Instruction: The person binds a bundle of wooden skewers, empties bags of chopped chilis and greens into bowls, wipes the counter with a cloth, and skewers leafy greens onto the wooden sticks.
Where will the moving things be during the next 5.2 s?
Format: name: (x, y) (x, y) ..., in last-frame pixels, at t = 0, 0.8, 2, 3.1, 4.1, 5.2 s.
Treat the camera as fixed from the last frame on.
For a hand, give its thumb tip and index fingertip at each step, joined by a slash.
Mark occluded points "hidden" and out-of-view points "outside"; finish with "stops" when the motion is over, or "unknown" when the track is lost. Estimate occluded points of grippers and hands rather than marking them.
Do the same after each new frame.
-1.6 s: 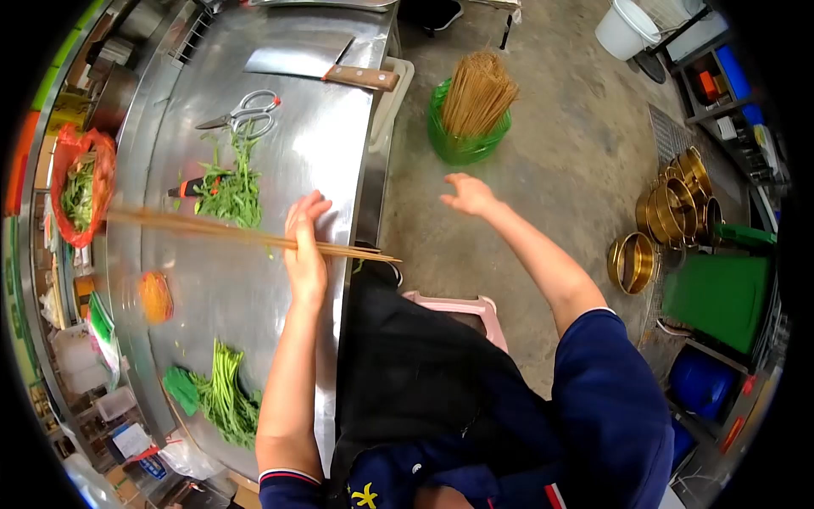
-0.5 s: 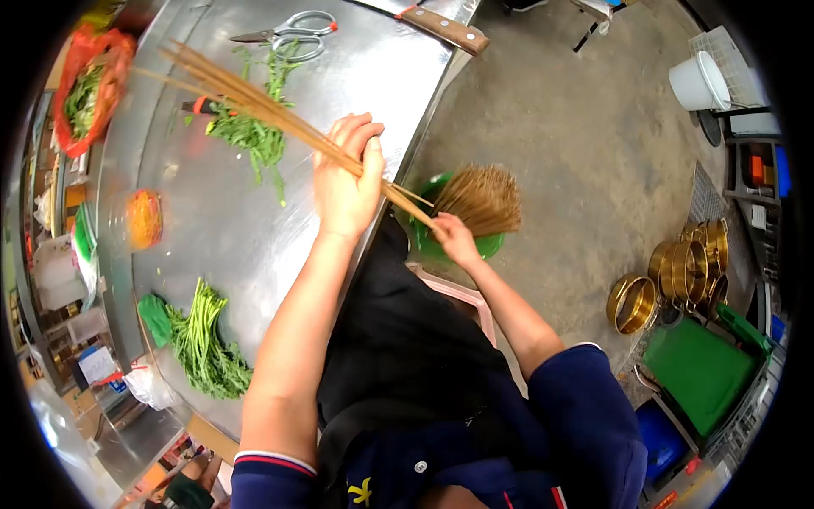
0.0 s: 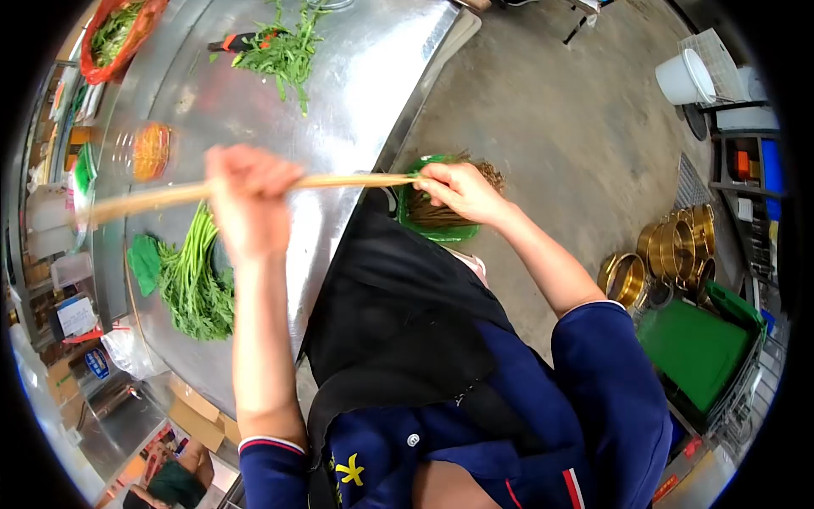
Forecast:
bundle of wooden skewers: (248, 188) (225, 408) (194, 354) (173, 456) (191, 461) (181, 450)
left hand: (213, 149)/(246, 172) (203, 399)/(212, 403) (180, 345)/(191, 307) (188, 463)/(183, 447) (195, 426)/(214, 428) (185, 407)/(199, 412)
right hand: (421, 188)/(421, 191) (466, 208)/(469, 200) (390, 317)/(388, 307) (245, 439)/(250, 432) (254, 406)/(235, 398) (118, 152)/(119, 151)

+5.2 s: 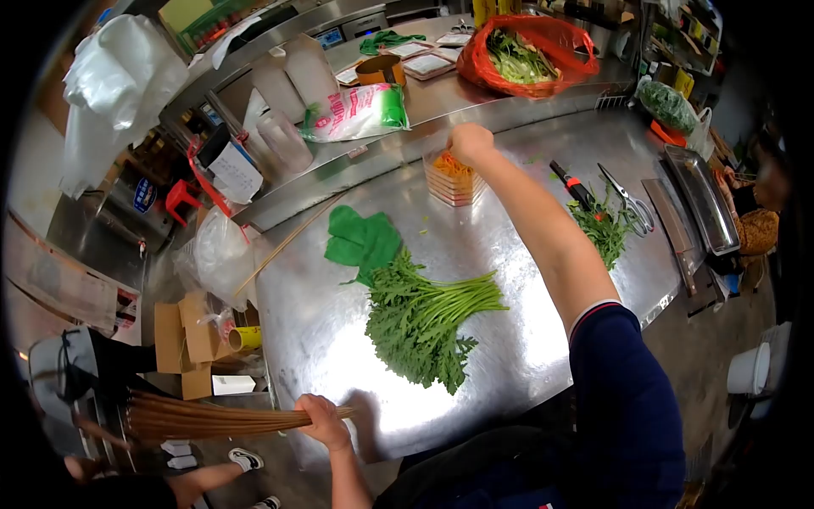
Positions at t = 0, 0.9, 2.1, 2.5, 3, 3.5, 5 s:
bundle of wooden skewers: (242, 419) (220, 385) (371, 383) (410, 375) (506, 392) (500, 408) (254, 433)
yellow rubber band: hidden (430, 164) hidden (558, 482) hidden hidden (438, 462)
left hand: (305, 396)/(318, 413) (303, 391)/(313, 407) (436, 439)/(438, 434) (472, 436)/(474, 432) (529, 419)/(533, 422) (525, 424)/(532, 426) (278, 459)/(327, 470)
right hand: (456, 148)/(453, 147) (424, 152)/(419, 146) (465, 461)/(455, 458) outside/(512, 492) unknown

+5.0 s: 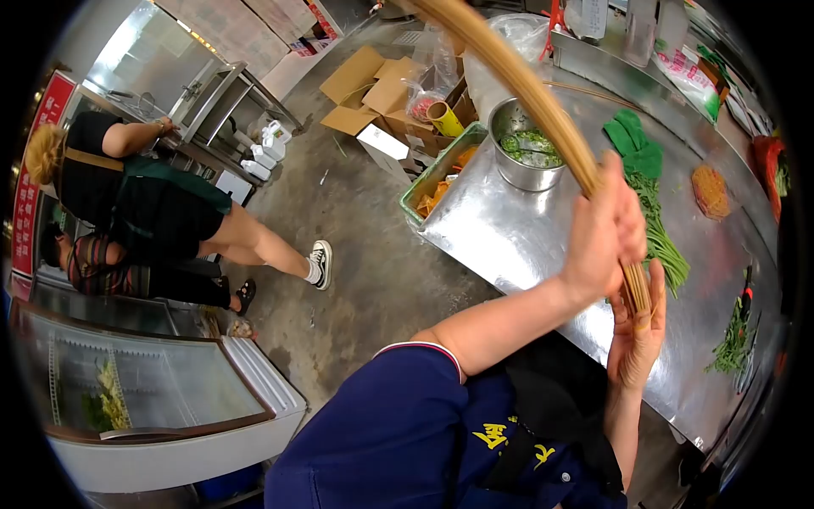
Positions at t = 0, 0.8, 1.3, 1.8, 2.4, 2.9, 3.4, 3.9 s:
bundle of wooden skewers: (560, 127) (618, 162) (675, 207) (667, 220) (669, 211) (687, 259) (627, 195) (678, 219)
left hand: (595, 157)/(614, 213) (644, 176)/(642, 234) (684, 233)/(656, 257) (678, 249)/(652, 273) (680, 232)/(653, 261) (689, 275)/(662, 289) (642, 174)/(637, 225) (690, 243)/(663, 269)
right hand: (647, 307)/(653, 262) (623, 317)/(646, 281) (668, 336)/(629, 342) (609, 335)/(622, 300) (660, 306)/(628, 328) (615, 340)/(620, 333) (650, 330)/(648, 297) (671, 315)/(646, 316)

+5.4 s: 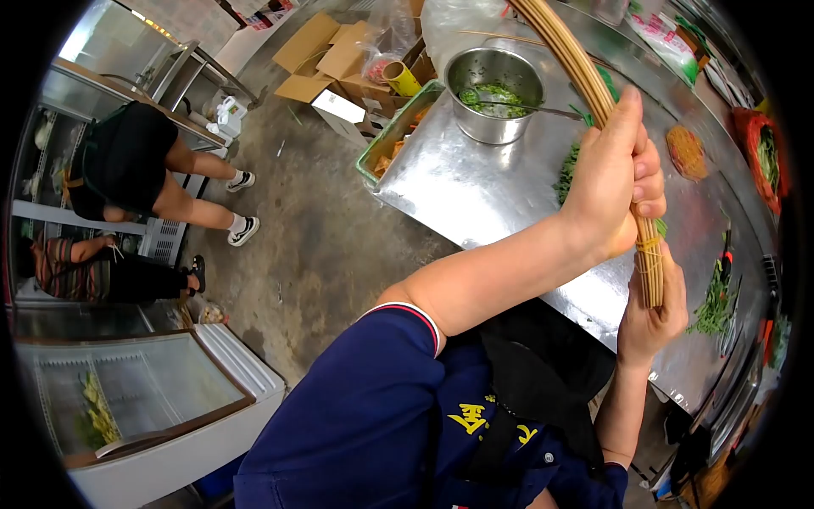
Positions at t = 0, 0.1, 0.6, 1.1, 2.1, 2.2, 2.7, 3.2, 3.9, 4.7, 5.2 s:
bundle of wooden skewers: (610, 121) (610, 131) (619, 192) (628, 336) (606, 341) (603, 342) (603, 338) (653, 384) (645, 380) (651, 383) (653, 397)
bunch of leafy greens: (598, 185) (598, 185) (598, 185) (598, 185) (598, 185) (598, 185) (598, 185) (598, 185) (598, 194) (578, 199) (605, 219)
left hand: (619, 89)/(631, 149) (620, 107)/(628, 157) (634, 104)/(637, 136) (648, 296)/(634, 302) (628, 273)/(618, 288) (627, 272)/(620, 284) (623, 269)/(625, 279) (614, 275)/(617, 261) (627, 239)/(629, 232) (608, 248)/(614, 238) (635, 268)/(641, 247)
right hand: (640, 261)/(663, 236) (641, 275)/(653, 252) (615, 347)/(610, 334) (636, 325)/(619, 321) (608, 341)/(592, 327) (606, 344)/(591, 329) (602, 345)/(590, 326) (663, 370)/(659, 349) (652, 371)/(652, 345) (658, 375)/(660, 346) (662, 391)/(664, 364)

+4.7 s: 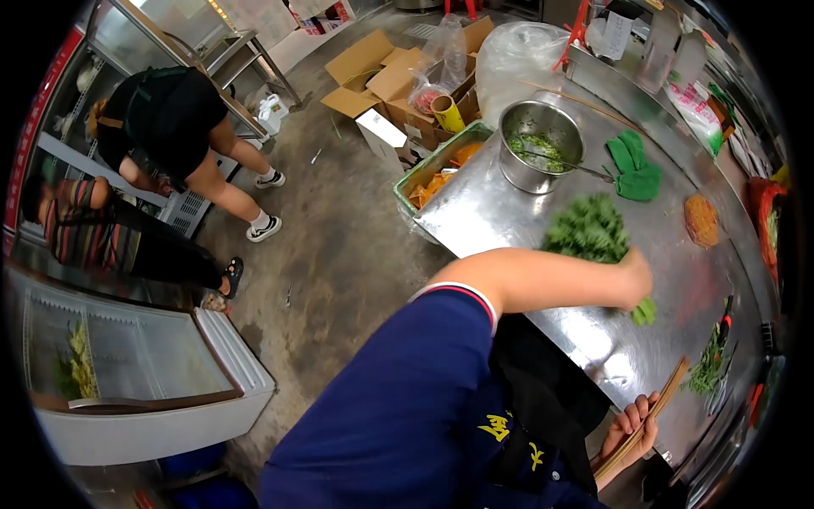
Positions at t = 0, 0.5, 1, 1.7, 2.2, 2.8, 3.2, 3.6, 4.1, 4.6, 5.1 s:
bundle of wooden skewers: (644, 424) (644, 437) (639, 416) (623, 316) (612, 345) (623, 366) (643, 370) (657, 369) (648, 362) (657, 367) (665, 416)
bunch of leafy greens: (600, 252) (618, 275) stops
left hand: (619, 300)/(626, 292) (640, 323)/(648, 304) (596, 353)/(600, 346) (585, 322)/(599, 311) (588, 330)/(605, 311) (592, 331)/(611, 316) (593, 333)/(617, 316) (634, 317)/(639, 296) (643, 303)/(633, 324) (638, 290)/(635, 307) (659, 330)/(675, 315)
right hand: (650, 416)/(655, 391) (652, 432)/(656, 408) (646, 412)/(650, 388) (626, 310)/(616, 292) (612, 348)/(606, 327) (621, 373)/(620, 357) (642, 376)/(640, 365) (651, 375)/(650, 359) (638, 374)/(636, 358) (644, 383)/(646, 369) (665, 407)/(665, 401)

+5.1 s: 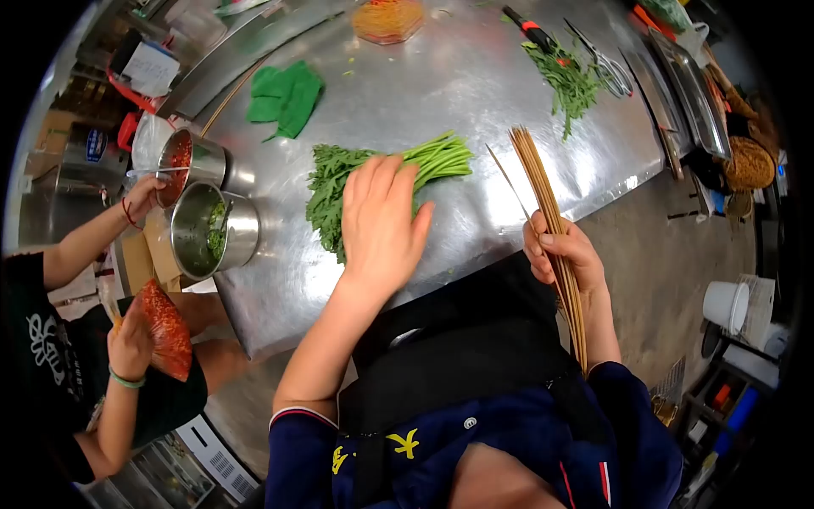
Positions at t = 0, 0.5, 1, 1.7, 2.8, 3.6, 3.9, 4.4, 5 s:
bundle of wooden skewers: (558, 242) (553, 238) (546, 238) (546, 244) (504, 253) (504, 256) (501, 255) (490, 251) (531, 236)
single leafy green stalk: hidden hidden hidden (350, 153) (379, 267) (392, 280) (397, 287) (406, 290) (414, 260)
left hand: (426, 202)/(416, 172) (431, 163)/(424, 132) (427, 171)/(425, 171) (310, 92)/(317, 77) (366, 204)/(396, 207) (385, 225)/(410, 223) (406, 239)/(429, 240) (421, 245)/(442, 246) (436, 265)/(431, 253)
right hand: (545, 238)/(539, 228) (540, 243)/(533, 235) (533, 248)/(526, 240) (535, 260)/(525, 245) (495, 301)/(458, 262) (501, 306)/(459, 268) (503, 301)/(460, 266) (502, 294)/(453, 262) (525, 253)/(487, 226)

